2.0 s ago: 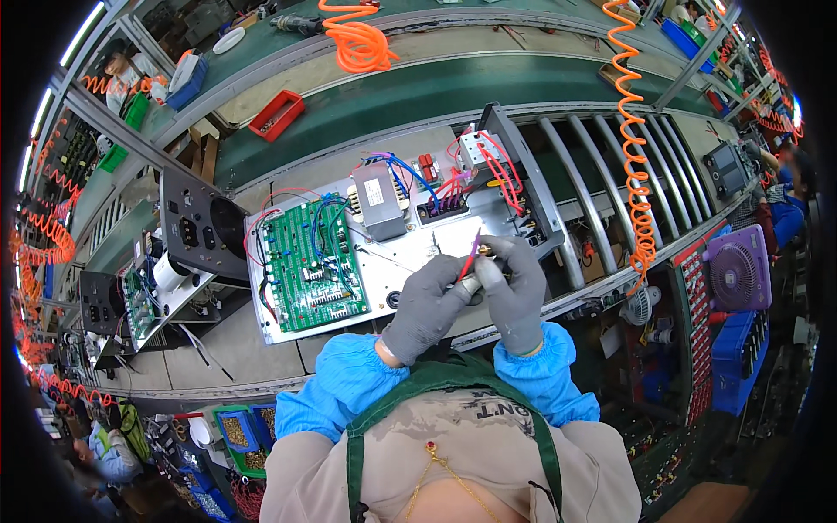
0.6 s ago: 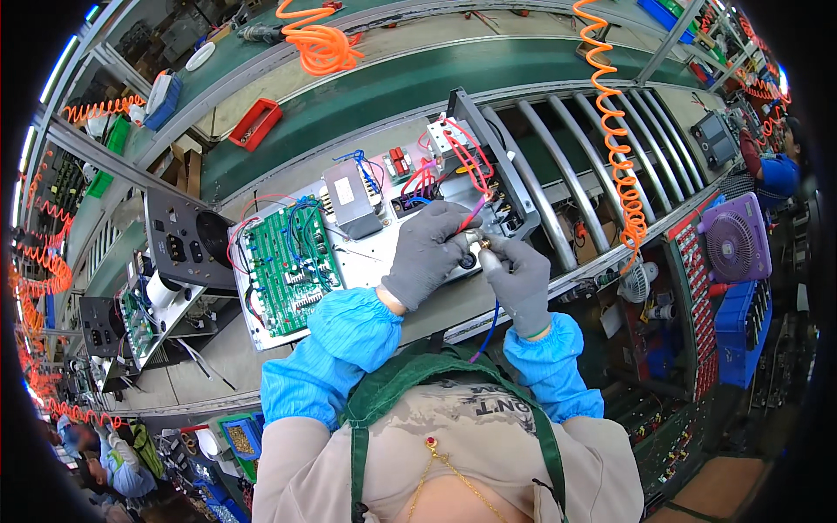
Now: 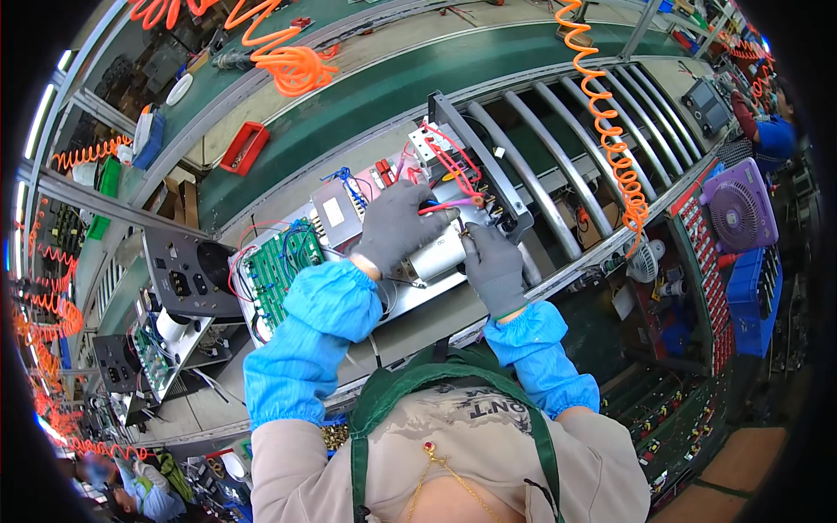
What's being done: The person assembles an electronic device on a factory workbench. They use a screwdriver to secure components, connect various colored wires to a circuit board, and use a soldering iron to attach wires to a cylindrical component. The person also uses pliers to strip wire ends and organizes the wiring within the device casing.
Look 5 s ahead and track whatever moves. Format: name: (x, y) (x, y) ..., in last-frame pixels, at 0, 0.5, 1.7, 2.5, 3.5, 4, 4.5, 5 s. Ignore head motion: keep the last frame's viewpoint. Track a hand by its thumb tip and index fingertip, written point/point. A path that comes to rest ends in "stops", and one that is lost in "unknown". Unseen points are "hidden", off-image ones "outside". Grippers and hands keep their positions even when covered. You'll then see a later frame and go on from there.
red wire with purple-sleeved terminal: (438, 208) (429, 192) (437, 192) (442, 189) (439, 190) (416, 197) (392, 234) (315, 345)
small brass bolt: hidden hidden hidden hidden hidden hidden (401, 207) (403, 236)
left hand: (451, 219)/(429, 202) (448, 207)/(426, 193) (448, 205)/(429, 190) (451, 203)/(431, 189) (450, 200)/(435, 175) (404, 215)/(404, 198) (390, 253)/(395, 236) (388, 262)/(390, 246)
right hand: (469, 240)/(470, 228) (467, 245)/(465, 227) (465, 224)/(459, 233) (468, 218)/(466, 224) (502, 234)/(488, 212) (476, 159)/(464, 151) (409, 213)/(381, 188) (414, 237)/(394, 218)

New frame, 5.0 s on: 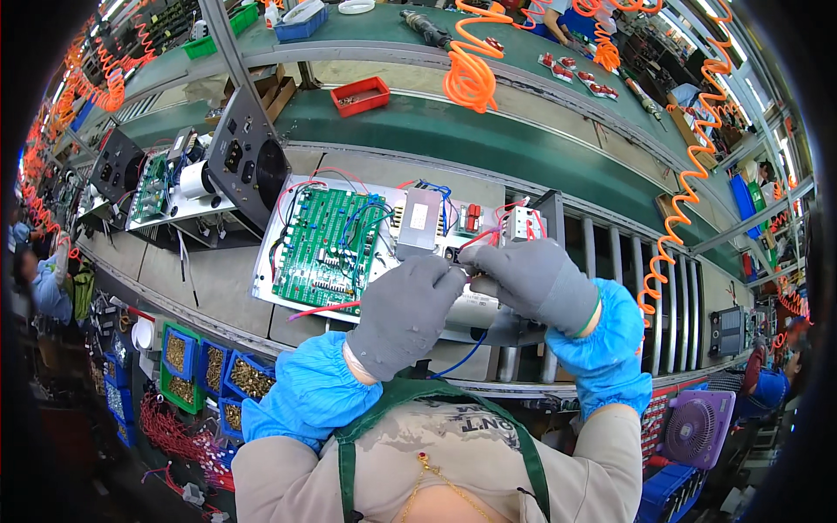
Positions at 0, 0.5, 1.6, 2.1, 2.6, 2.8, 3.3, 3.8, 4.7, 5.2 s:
red wire with purple-sleeved terminal: (335, 307) hidden hidden hidden (335, 319) (332, 317) hidden hidden (442, 311) (435, 333)
small brass bolt: (468, 278) hidden (420, 254) (411, 252) (424, 273) (429, 281) (439, 299) (445, 300) hidden hidden
left hand: (444, 289)/(458, 279) (446, 285)/(465, 254) (404, 274)/(410, 247) (400, 276)/(412, 244) (407, 283)/(429, 260) (410, 287)/(427, 267) (434, 302)/(434, 293) (436, 312)/(438, 291) (435, 303)/(441, 295) (441, 293)/(441, 291)
right hand: (476, 286)/(472, 260) (458, 273)/(470, 256) (452, 253)/(444, 247) (441, 258)/(441, 250) (447, 263)/(445, 255) (448, 266)/(445, 257) (462, 268)/(451, 266) (461, 267)/(450, 270) (462, 268)/(454, 268) (463, 266)/(457, 268)

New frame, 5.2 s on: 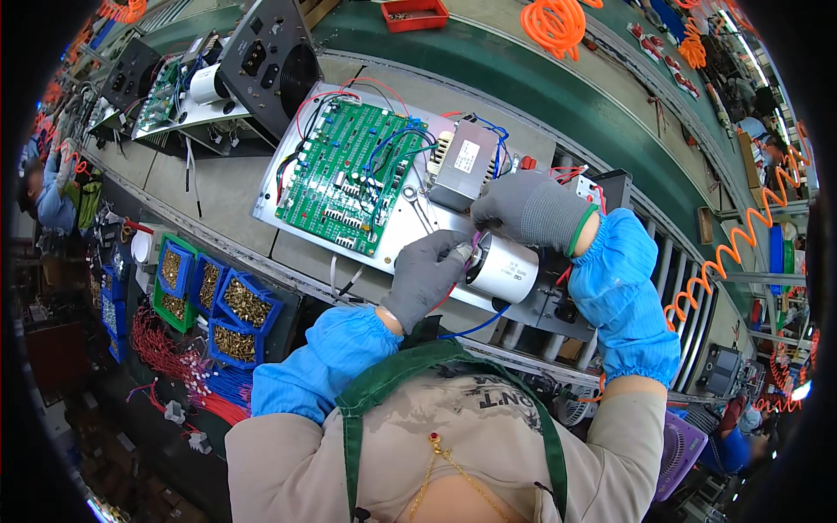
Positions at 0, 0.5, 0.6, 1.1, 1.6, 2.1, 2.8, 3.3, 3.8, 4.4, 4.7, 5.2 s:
red wire with purple-sleeved terminal: (451, 290) (444, 295) (450, 288) (442, 296) (433, 299) (440, 296) (450, 292) (427, 307) (427, 307) (427, 307) (427, 307) (467, 274)
black pneumatic screwdriver: outside outside outside outside outside outside outside outside (486, 106) (529, 120) (586, 238) (468, 233)
left hand: (470, 249)/(469, 245) (465, 247)/(451, 220) (465, 250)/(453, 222) (463, 254)/(458, 232) (464, 246)/(466, 231) (465, 255)/(462, 238) (431, 262)/(440, 241) (412, 145)/(413, 94) (462, 195)/(468, 142) (429, 148)/(429, 67) (509, 289)/(501, 206) (470, 285)/(466, 264)
right hand: (501, 225)/(493, 224) (500, 225)/(493, 223) (499, 225)/(492, 223) (498, 224)/(486, 223) (502, 226)/(484, 223) (498, 227)/(484, 224) outside (561, 47)/(550, 4) (595, 232)/(624, 114) (617, 161)/(627, 54) (608, 311)/(573, 130) (480, 256)/(456, 191)

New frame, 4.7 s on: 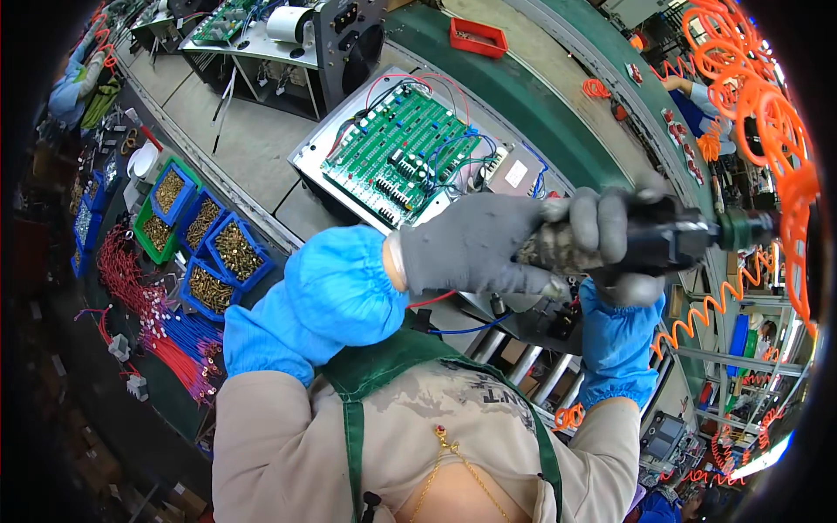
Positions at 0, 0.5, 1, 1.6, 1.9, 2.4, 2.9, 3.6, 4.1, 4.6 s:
red wire with purple-sleeved terminal: (433, 301) (473, 281) (473, 281) (444, 301) stops
black pneumatic screwdriver: (634, 242) (553, 219) (543, 214) (520, 209) (521, 204) (520, 205) (526, 193) (551, 185) (558, 188) (570, 124)
left hand: (545, 284)/(551, 217) (476, 290)/(475, 270) (476, 289)/(474, 267) (464, 250)/(468, 218) (467, 253)/(467, 224) (467, 254)/(466, 226) (473, 251)/(467, 225) (508, 255)/(494, 203) (494, 257)/(486, 215) (485, 95)/(513, 72)
right hand: (640, 297)/(641, 171) (527, 252)/(529, 192) (517, 250)/(508, 190) (497, 245)/(486, 180) (487, 224)/(484, 178) (495, 230)/(487, 185) (509, 194)/(507, 163) (557, 203)/(545, 169) (559, 215)/(549, 170) (651, 237)/(598, 157)

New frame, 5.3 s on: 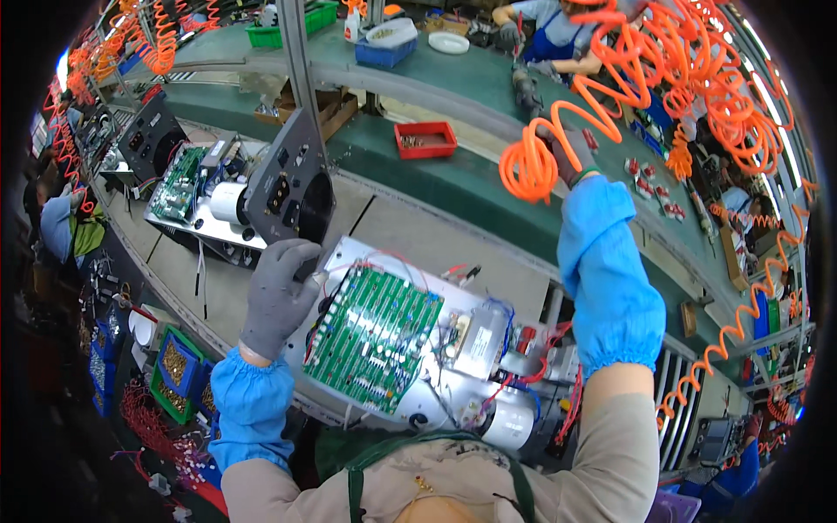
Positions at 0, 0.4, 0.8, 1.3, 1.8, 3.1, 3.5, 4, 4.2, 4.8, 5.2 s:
small metal wrench: (439, 400) (439, 400) (425, 389) (428, 400) (505, 471) (503, 462) hidden hidden hidden hidden (507, 452)
left hand: (318, 276)/(314, 250) (347, 328)/(348, 306) (379, 386)/(388, 374) (431, 401)/(450, 369) (509, 431)/(525, 419) (538, 416)/(525, 418) (524, 402)/(532, 409) (537, 414)/(527, 412) (528, 401)/(524, 398) (517, 391)/(521, 391) (514, 387)/(527, 393)
right hand: (538, 146)/(537, 134) (514, 419)/(507, 400) (441, 406)/(451, 396) (432, 401)/(441, 394) (488, 473)/(500, 463) (481, 477)/(470, 474) (483, 462)/(471, 461) (489, 466)/(472, 464) (499, 443)/(472, 446) (477, 446)/(481, 441) (488, 457)/(471, 460)

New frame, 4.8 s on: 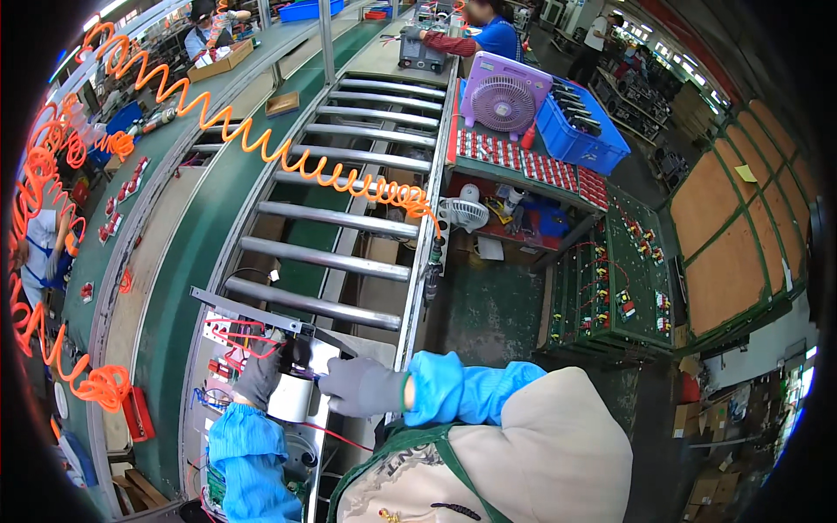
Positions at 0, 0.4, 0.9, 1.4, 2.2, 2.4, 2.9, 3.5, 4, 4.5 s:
left hand: (284, 357)/(286, 350) (283, 359)/(286, 343) (281, 360)/(288, 342) (275, 362)/(284, 339) (290, 348)/(295, 343) (282, 348)/(286, 345) (298, 336)/(308, 344) (292, 325)/(307, 345) stops
right hand: (334, 400)/(335, 391) (332, 400)/(353, 401) (322, 373)/(338, 405) (328, 391)/(361, 385) (333, 374)/(348, 401) (329, 378)/(338, 401) (349, 395)/(360, 390) (355, 390)/(369, 383) (331, 376)/(361, 376) (339, 391)/(350, 384)

